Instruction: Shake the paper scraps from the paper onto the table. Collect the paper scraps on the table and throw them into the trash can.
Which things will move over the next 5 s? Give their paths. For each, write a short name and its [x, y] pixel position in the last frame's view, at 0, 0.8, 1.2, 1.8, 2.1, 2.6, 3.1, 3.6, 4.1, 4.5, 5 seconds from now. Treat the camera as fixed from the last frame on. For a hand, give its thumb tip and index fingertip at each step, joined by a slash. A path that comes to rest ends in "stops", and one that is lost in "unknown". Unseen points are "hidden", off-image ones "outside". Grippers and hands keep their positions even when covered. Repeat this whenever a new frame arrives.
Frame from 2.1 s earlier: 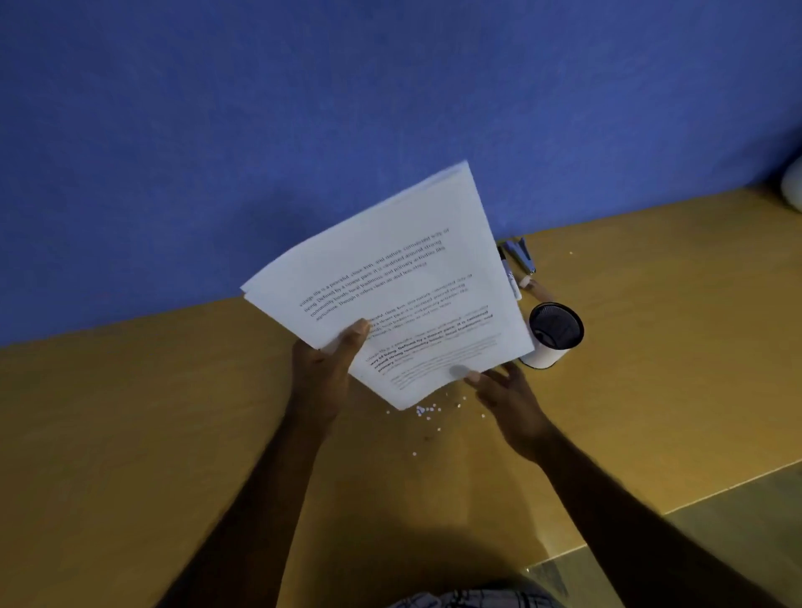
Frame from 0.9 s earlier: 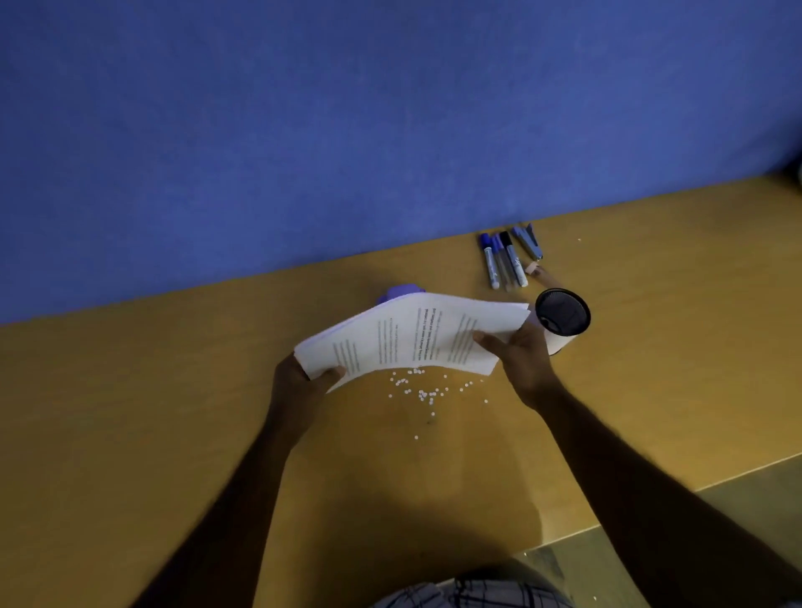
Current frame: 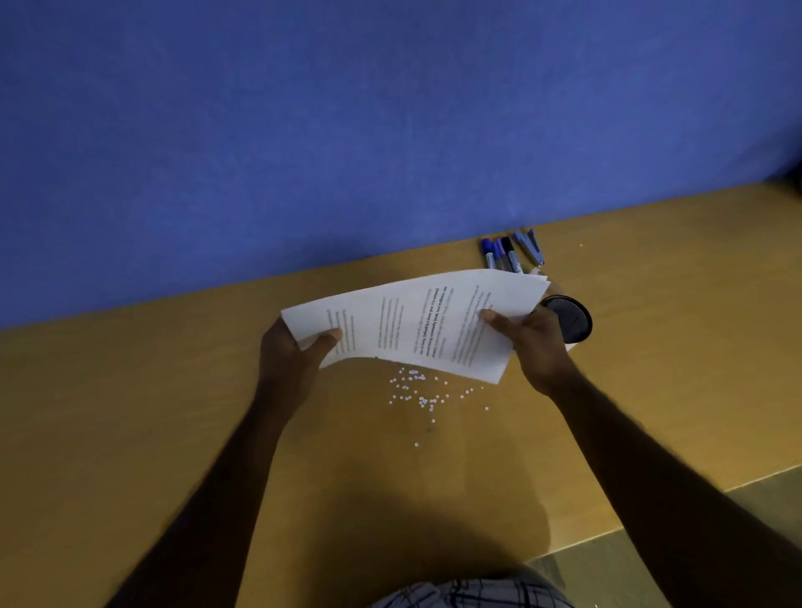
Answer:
stack of printed white paper: [414, 321] [420, 325] [371, 354] [308, 425] [295, 432] [290, 429] stops
left hand: [336, 333]/[323, 314] [395, 379]/[392, 356] [327, 398]/[329, 374] [251, 460]/[256, 443] [238, 470]/[225, 448] [233, 471]/[227, 448] [298, 455]/[278, 425] [394, 422]/[374, 373] [430, 413]/[402, 360] [439, 431]/[424, 382] [419, 420]/[393, 364]
right hand: [488, 315]/[486, 299] [473, 371]/[471, 351] [473, 380]/[454, 377] [364, 411]/[358, 403] [348, 418]/[345, 408] [335, 421]/[343, 412] [407, 428]/[404, 414] [470, 405]/[484, 368] [450, 408]/[486, 360] [447, 431]/[466, 381] [423, 411]/[423, 368]

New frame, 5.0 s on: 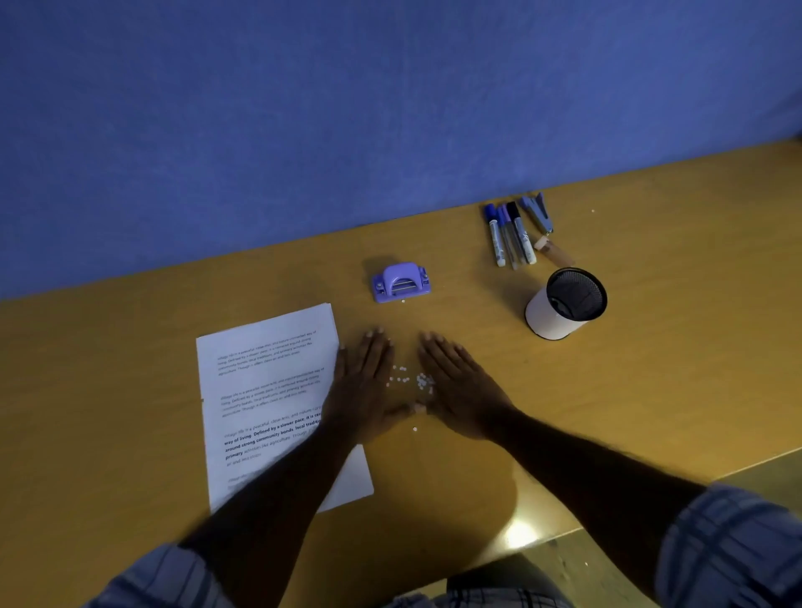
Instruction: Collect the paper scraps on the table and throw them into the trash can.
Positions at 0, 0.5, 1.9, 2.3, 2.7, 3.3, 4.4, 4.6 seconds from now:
left hand: [419, 404]/[390, 343] [419, 402]/[402, 348] [411, 391]/[385, 335] [417, 427]/[399, 361] [402, 412]/[371, 359] [412, 422]/[372, 367] [417, 438]/[385, 382] [414, 439]/[380, 384]
right hand: [423, 394]/[422, 347] [407, 349]/[406, 318] [441, 366]/[441, 339] [439, 280]/[418, 298] [422, 309]/[401, 352] [407, 328]/[399, 375] [446, 340]/[435, 330] [413, 406]/[418, 351]

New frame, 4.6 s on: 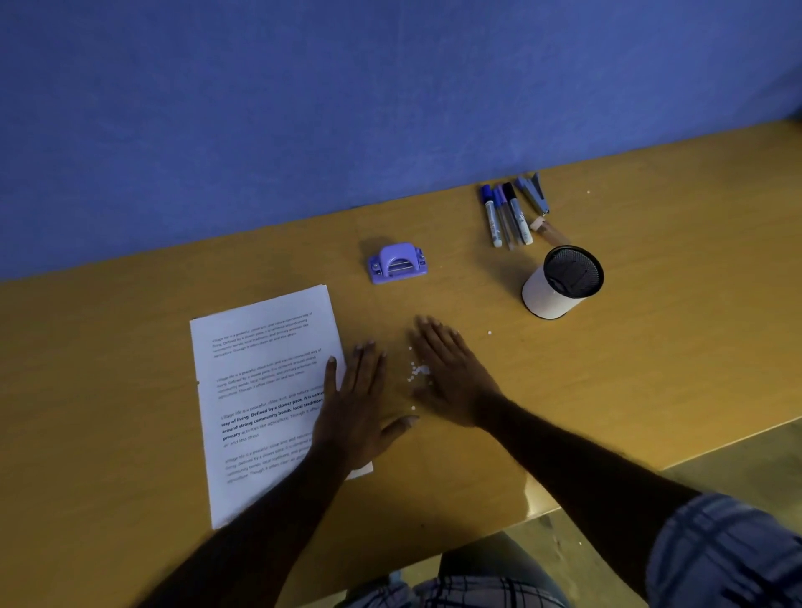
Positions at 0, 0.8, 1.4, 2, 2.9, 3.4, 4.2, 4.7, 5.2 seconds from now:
pile of small white paper scraps: [419, 370] [423, 375] [417, 376] [425, 377] [427, 375] [437, 375] [424, 375] [417, 374] [413, 376]
left hand: [413, 417]/[378, 364] [423, 416]/[388, 347] [430, 412]/[412, 345] [407, 389]/[406, 382] [426, 374]/[410, 349] [441, 375]/[441, 371] [400, 380]/[405, 360] [389, 383]/[388, 367] [389, 379]/[388, 367]
right hand: [411, 385]/[415, 330] [425, 402]/[449, 341] [434, 413]/[422, 371] [450, 372]/[455, 346] [463, 381]/[465, 349] [452, 383]/[453, 346] [450, 389]/[443, 370] [427, 380]/[420, 345] [433, 411]/[416, 384]

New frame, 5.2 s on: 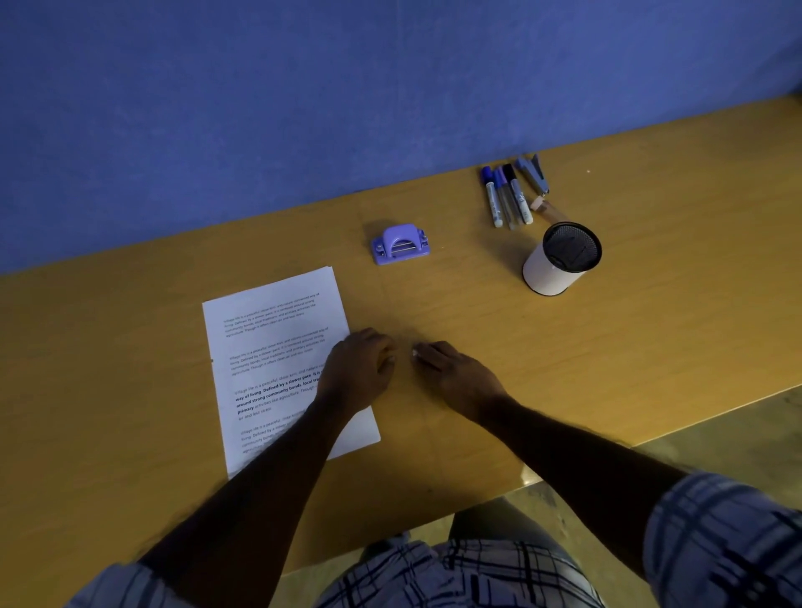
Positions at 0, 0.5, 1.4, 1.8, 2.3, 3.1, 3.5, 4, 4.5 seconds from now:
pile of small white paper scraps: [417, 352] [420, 355] [435, 346] [435, 346] [435, 346] [435, 346] [430, 349] [421, 352] [428, 352]
left hand: [394, 354]/[393, 343] [393, 356]/[395, 344] [417, 337]/[424, 318] [412, 332]/[421, 315] [404, 338]/[412, 321] [409, 370]/[404, 333] [398, 374]/[386, 333] [391, 369]/[378, 330] [392, 369]/[380, 344]
right hand: [437, 385]/[421, 360] [427, 357]/[417, 348] [593, 241]/[591, 231] [611, 227]/[596, 223] [600, 234]/[590, 220] [476, 335]/[476, 306] [415, 383]/[445, 329] [414, 360]/[425, 314] [435, 394]/[422, 367]

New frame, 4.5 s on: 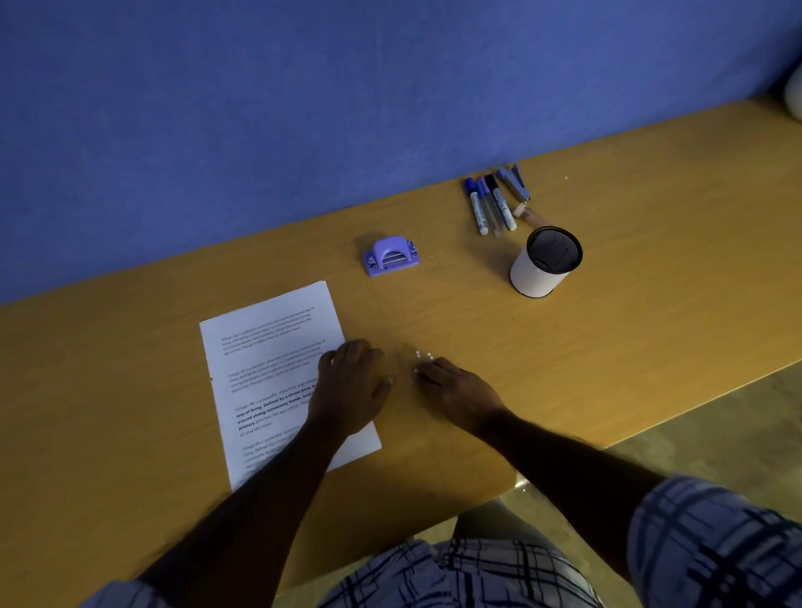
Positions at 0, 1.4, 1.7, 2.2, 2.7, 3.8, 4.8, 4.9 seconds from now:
left hand: [389, 377]/[376, 353] [435, 355]/[427, 335] [443, 351]/[434, 335] [422, 353]/[418, 334] [423, 385]/[410, 345] [427, 365]/[422, 349] [423, 343]/[419, 344] [435, 324]/[430, 325]
right hand: [433, 398]/[418, 373] [581, 240]/[578, 226] [578, 229]/[566, 224] [587, 236]/[575, 224] [517, 304]/[514, 291] [437, 367]/[434, 341] [461, 328]/[460, 328] [476, 307]/[474, 310]

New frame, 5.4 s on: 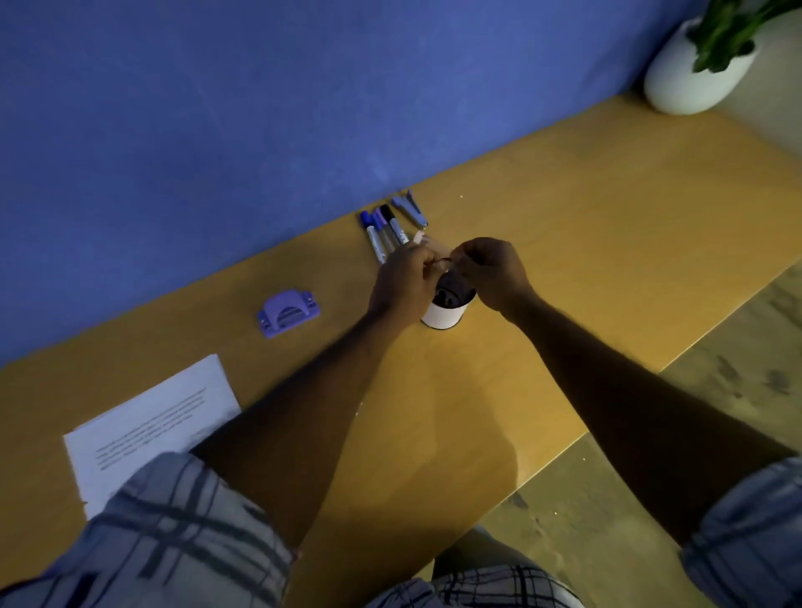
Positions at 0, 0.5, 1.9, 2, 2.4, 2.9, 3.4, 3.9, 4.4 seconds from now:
pile of small white paper scraps: [360, 409] [360, 409] [360, 409] [360, 409] [335, 418] stops
left hand: [440, 261]/[432, 267] [439, 265]/[448, 259] [319, 431]/[312, 393] [324, 442]/[312, 398] [327, 451]/[311, 402] [328, 451]/[312, 403] [322, 443]/[318, 411] [330, 419]/[318, 392] [309, 422]/[306, 406]
right hand: [459, 257]/[453, 266] [467, 270]/[458, 263] [372, 395]/[356, 360] [359, 412]/[350, 362] [351, 444]/[336, 399] [342, 455]/[352, 396] [362, 424]/[358, 399] [367, 410]/[366, 389] [349, 407]/[361, 380]

